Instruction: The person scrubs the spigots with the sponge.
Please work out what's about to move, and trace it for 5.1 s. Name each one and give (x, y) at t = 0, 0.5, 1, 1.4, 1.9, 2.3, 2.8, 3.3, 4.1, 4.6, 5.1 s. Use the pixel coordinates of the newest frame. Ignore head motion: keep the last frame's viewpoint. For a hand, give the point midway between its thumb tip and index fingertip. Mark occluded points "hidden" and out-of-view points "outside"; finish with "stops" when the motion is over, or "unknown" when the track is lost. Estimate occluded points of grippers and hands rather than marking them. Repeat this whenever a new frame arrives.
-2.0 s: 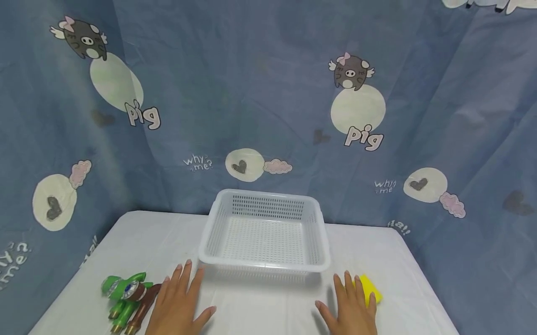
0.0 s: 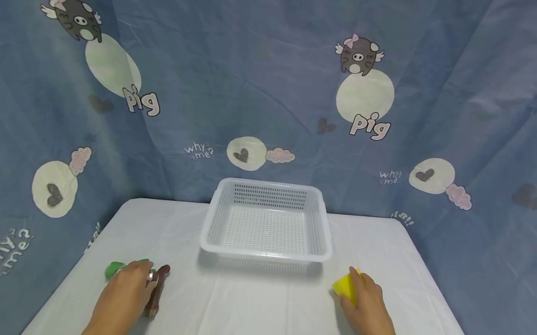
brown spigot: (159, 284) (205, 288) (251, 295) (252, 301) (250, 294) (255, 294) (253, 297) (254, 298) (254, 296) (251, 286) (255, 292)
yellow sponge: (347, 286) (338, 280) (275, 298) (274, 295) (274, 299) (276, 294) (273, 293) (268, 298) (277, 299) (272, 295) (275, 293)
left hand: (149, 276) (192, 281) (238, 285) (239, 286) (244, 283) (243, 280) (243, 282) (244, 283) (242, 280) stops
right hand: (339, 280) (325, 273) (256, 303) (258, 301) (253, 306) (258, 303) (258, 304) (256, 307) (258, 305) stops

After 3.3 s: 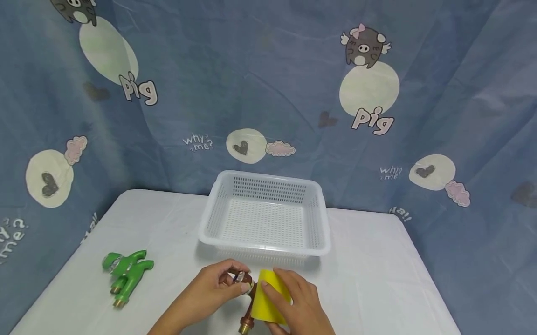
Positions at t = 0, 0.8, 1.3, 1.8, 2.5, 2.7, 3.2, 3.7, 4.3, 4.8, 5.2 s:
brown spigot: (253, 292) (252, 291) (249, 281) (253, 287) (253, 293) (250, 287) (256, 290) (252, 285) (249, 275) (259, 289) (256, 287)
yellow sponge: (269, 296) (271, 296) (267, 297) (270, 294) (279, 283) (267, 294) (282, 281) (270, 290) (267, 293) (285, 281) (274, 291)
right hand: (255, 301) (257, 299) (254, 298) (256, 296) (265, 287) (257, 293) (268, 285) (257, 292) (256, 292) (272, 281) (263, 291)

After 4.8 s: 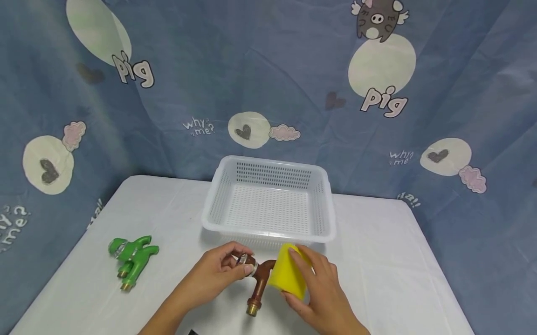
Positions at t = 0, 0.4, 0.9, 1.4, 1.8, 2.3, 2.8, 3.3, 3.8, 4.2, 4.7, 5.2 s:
yellow sponge: (288, 271) (277, 280) (279, 284) (287, 275) (287, 277) (285, 274) (294, 263) (287, 270) (290, 268) (287, 268) (296, 262) (301, 262)
right hand: (275, 270) (265, 280) (268, 284) (276, 277) (278, 278) (273, 276) (279, 265) (274, 274) (276, 269) (274, 272) (283, 265) (288, 266)

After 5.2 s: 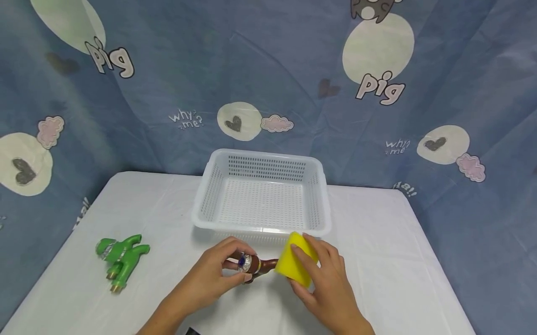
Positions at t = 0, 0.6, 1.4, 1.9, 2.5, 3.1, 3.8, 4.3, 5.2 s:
yellow sponge: (295, 259) (280, 271) (291, 261) (302, 261) (280, 272) (302, 257) (294, 260) (298, 261) (303, 256)
left hand: (246, 265) (248, 267) (247, 265) (245, 263) (247, 261) (243, 256) stops
right hand: (282, 263) (266, 273) (277, 264) (286, 264) (270, 273) (289, 258) (283, 263) (288, 263) (290, 258)

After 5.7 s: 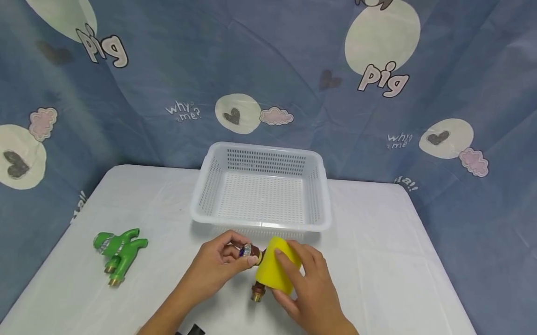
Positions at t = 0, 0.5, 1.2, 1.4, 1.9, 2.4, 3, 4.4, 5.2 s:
brown spigot: (258, 256) (259, 253) (261, 253) (262, 250) (265, 251) (268, 250) (267, 247) (273, 258) (271, 268)
yellow sponge: (277, 265) (281, 266) (296, 255) (285, 263) (292, 257) (290, 257) (294, 269) (296, 280) (296, 277)
left hand: (246, 250) (247, 253) (242, 249) (244, 248) (245, 246) (246, 245) (244, 243) (252, 252) (254, 261)
right hand: (266, 267) (265, 271) (281, 257) (271, 266) (278, 257) (279, 253) (284, 262) (289, 264) (291, 267)

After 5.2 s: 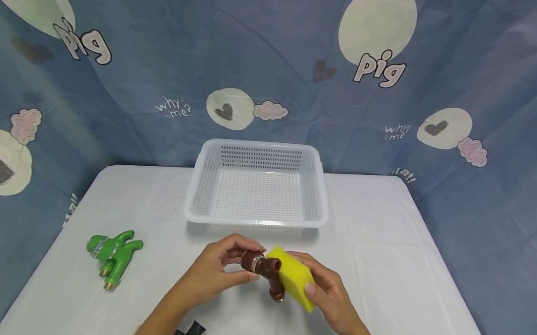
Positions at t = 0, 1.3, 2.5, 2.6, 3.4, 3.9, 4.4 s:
brown spigot: (267, 268) (274, 280) (276, 275) (275, 276) (276, 277) (277, 279) (280, 281)
yellow sponge: (293, 276) (302, 286) (301, 277) (309, 265) (312, 271) (297, 299) (307, 278)
left hand: (249, 262) (259, 273) (259, 272) (260, 272) (260, 272) (261, 272) (264, 275)
right hand: (287, 267) (291, 274) (293, 264) (302, 255) (305, 260) (289, 282) (301, 269)

